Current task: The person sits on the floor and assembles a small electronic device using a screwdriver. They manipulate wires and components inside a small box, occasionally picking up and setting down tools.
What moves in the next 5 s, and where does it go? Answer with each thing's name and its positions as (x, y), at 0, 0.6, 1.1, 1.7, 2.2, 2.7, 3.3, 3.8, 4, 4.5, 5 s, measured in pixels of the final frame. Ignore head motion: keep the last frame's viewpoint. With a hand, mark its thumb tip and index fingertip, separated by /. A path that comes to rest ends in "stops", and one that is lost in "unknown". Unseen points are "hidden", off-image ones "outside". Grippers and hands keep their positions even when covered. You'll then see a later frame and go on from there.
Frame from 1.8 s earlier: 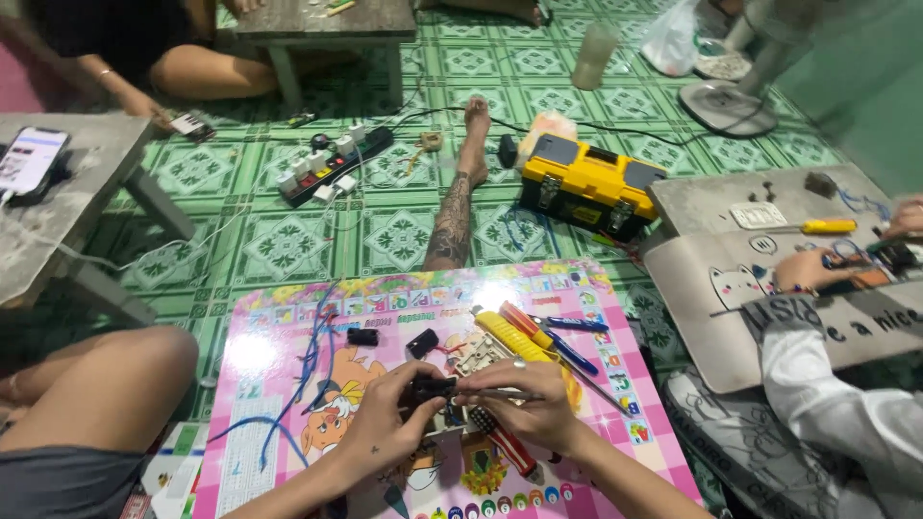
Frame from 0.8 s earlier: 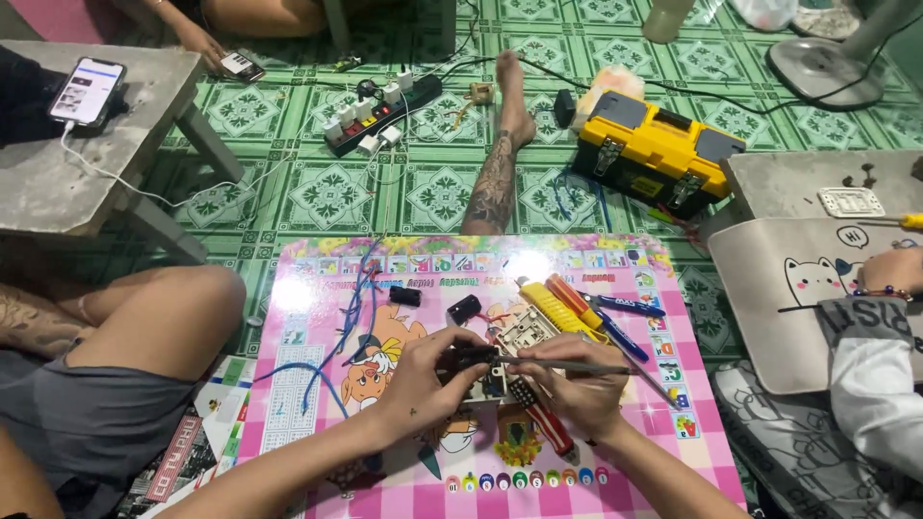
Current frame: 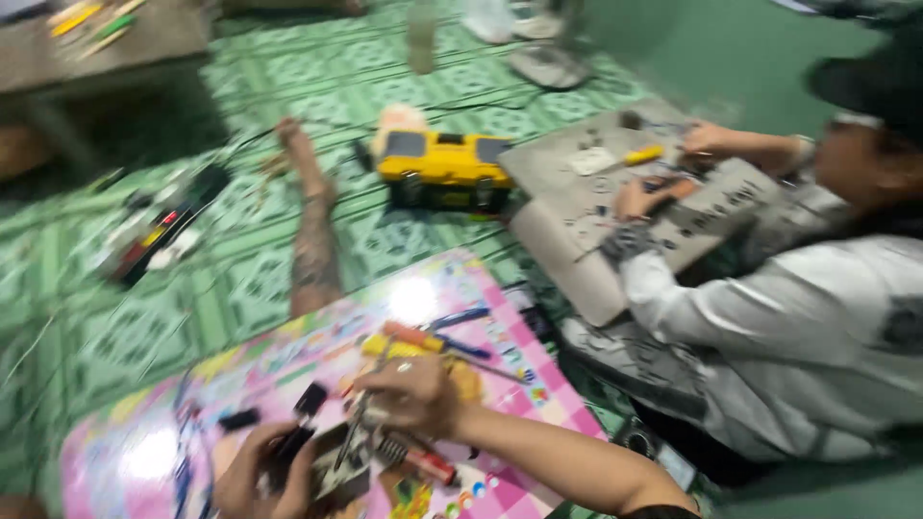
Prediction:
small black electrical component: (290, 445) (246, 421) (250, 429) (251, 428) (256, 411) (258, 405) (302, 426) (315, 423) stops
thin metal screwdriver: (368, 386) (374, 370) (377, 386) (373, 390) (382, 365) (390, 356) (411, 363) (401, 392) (401, 397) (402, 406) (398, 414)
left hand: (308, 438)/(294, 430) (258, 422)/(241, 413) (272, 426)/(252, 415) (277, 425)/(261, 415) (278, 414)/(270, 402) (274, 408)/(271, 398) (326, 425)/(319, 402) (334, 426)/(328, 404) stops
right hand: (359, 407)/(356, 387) (383, 378)/(364, 373) (382, 388)/(365, 385) (380, 392)/(361, 391) (387, 388)/(365, 381) (394, 372)/(379, 370) (394, 354)/(384, 348) (367, 403)/(367, 404) (363, 409)/(363, 411) (361, 421)/(358, 412) (356, 433)/(352, 416)

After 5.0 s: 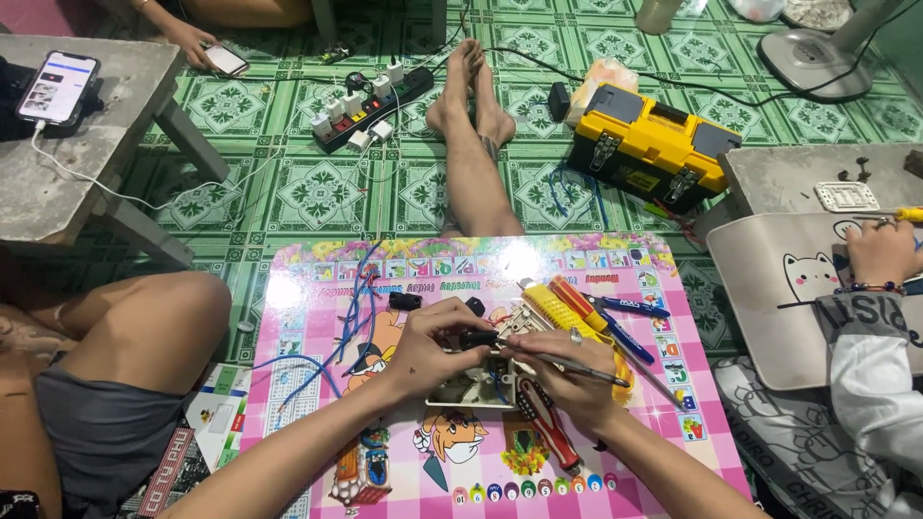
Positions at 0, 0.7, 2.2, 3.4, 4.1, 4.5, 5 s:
small black electrical component: (477, 339) (480, 340) (473, 317) (473, 321) (446, 293) (457, 309) (455, 315)
thin metal screwdriver: (565, 365) (562, 371) (531, 303) (592, 305) (500, 298) stops
left hand: (489, 345)/(492, 328) (491, 348)/(493, 330) (482, 331)/(486, 316) (481, 339)/(478, 309) (450, 303)/(451, 277) (460, 315)/(462, 298) (461, 320)/(466, 309)
right hand: (515, 363)/(518, 345) (520, 368)/(526, 352) (544, 324)/(533, 305) (554, 321)/(554, 319) (512, 354)/(505, 348) (468, 424)/(469, 376) (449, 435)/(465, 392)

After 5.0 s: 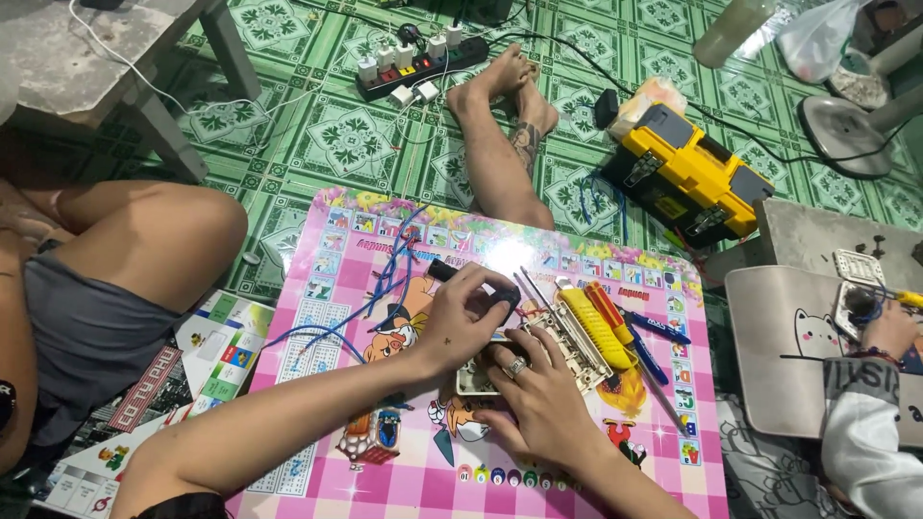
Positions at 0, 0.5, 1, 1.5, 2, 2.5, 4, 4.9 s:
small black electrical component: (502, 296) (503, 293) (507, 305) (521, 318) (523, 332) (526, 333) (521, 333) (505, 306)
left hand: (507, 302)/(515, 293) (508, 304)/(512, 278) (510, 315)/(529, 293) (523, 323)/(543, 311) (522, 341)/(539, 329) (528, 344)/(544, 330) (519, 345)/(539, 332) (513, 321)/(520, 299)
right hand: (472, 412)/(489, 373) (517, 367)/(525, 360) (554, 327)/(551, 320) (544, 335)/(548, 333) (547, 342)/(546, 342) (546, 343)/(541, 345) (542, 346)/(546, 338) (537, 370)/(529, 367)

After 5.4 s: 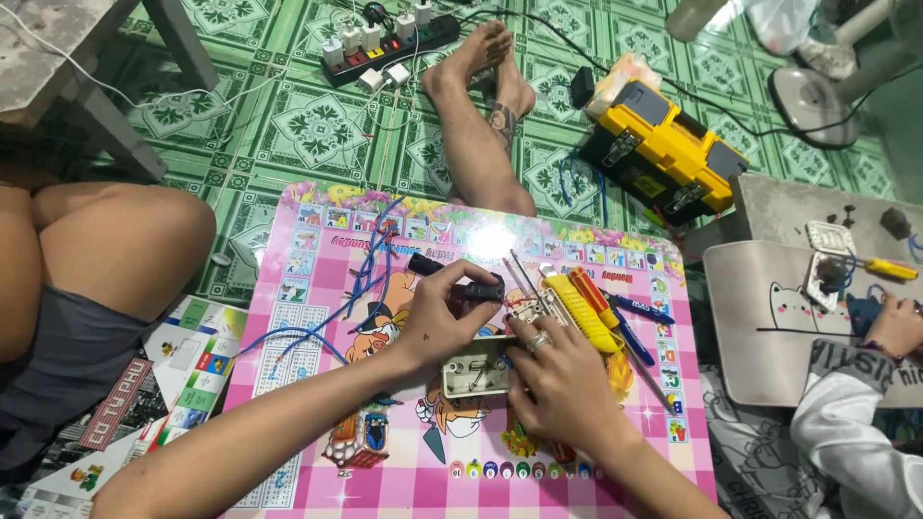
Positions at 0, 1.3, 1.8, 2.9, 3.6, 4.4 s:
right hand: (506, 376)/(508, 353) (504, 366)/(515, 361) (503, 364)/(518, 359) (501, 357)/(502, 351) (505, 361)/(511, 357) (516, 405)/(519, 382)

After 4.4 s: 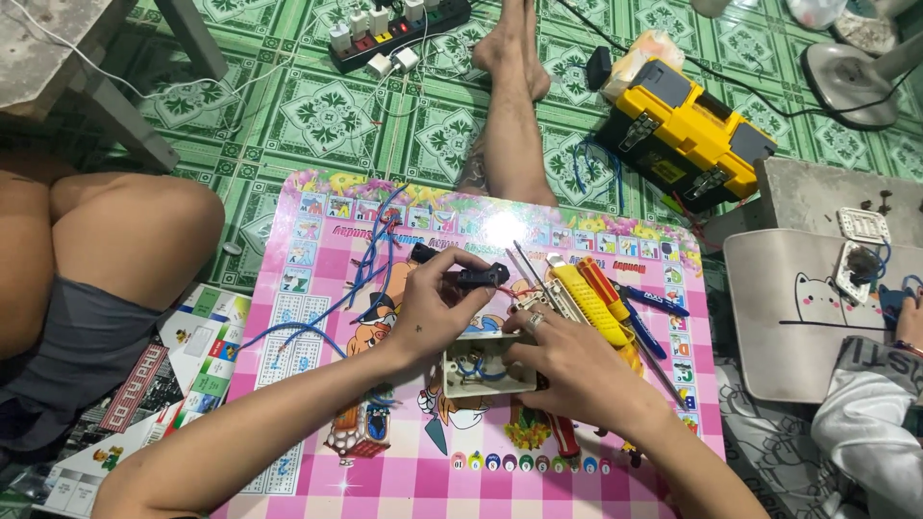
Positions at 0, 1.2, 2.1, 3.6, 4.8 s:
open white electrical box: (489, 366) (473, 355) (472, 348) (487, 354) (492, 390)
left hand: (493, 288)/(487, 273) (482, 289)/(474, 276) (477, 282)/(473, 268) (490, 289)/(487, 277) (507, 303)/(500, 289)
right hand: (516, 396)/(519, 373) (483, 379)/(479, 363) (490, 367)/(500, 361) (490, 396)/(504, 373) (506, 406)/(502, 408)

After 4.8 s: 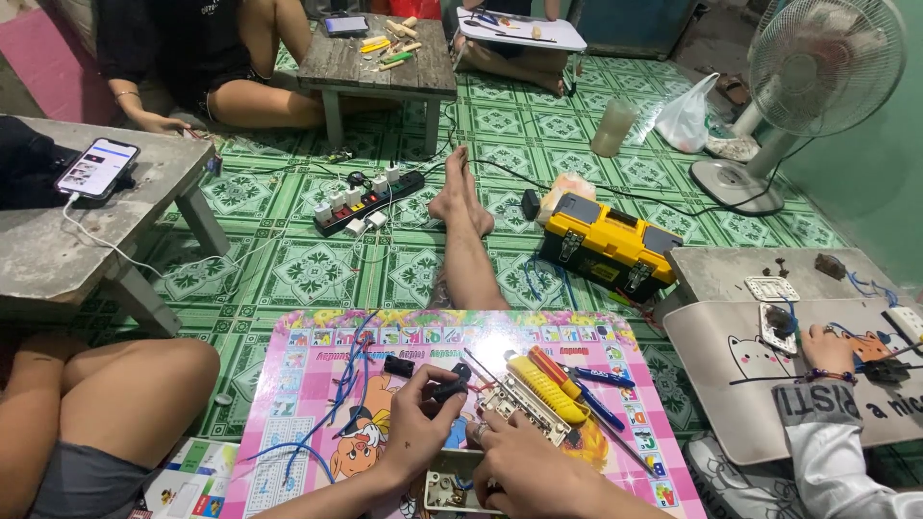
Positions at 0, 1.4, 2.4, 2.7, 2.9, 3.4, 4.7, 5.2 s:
small black electrical component: (446, 386) (449, 386) (456, 391) (455, 392) (456, 392) (458, 396) (465, 407) (464, 408)
white socket faceplate with red wire: (524, 409) (508, 419) (514, 428) (516, 429) (515, 429) (517, 432) (521, 437) (521, 438)
left hand: (465, 394)/(458, 383) (466, 395)/(461, 379) (464, 398)/(470, 378) (464, 399)/(473, 374) (462, 400)/(471, 375) (463, 404)/(476, 382) (471, 420)/(481, 399) (472, 417)/(481, 398)
right hand: (483, 499)/(480, 503) (482, 460)/(490, 448) (476, 403)/(479, 376) (483, 395)/(488, 369) (482, 400)/(485, 374) (477, 410)/(479, 383) (484, 417)/(478, 395) (485, 413)/(478, 396)

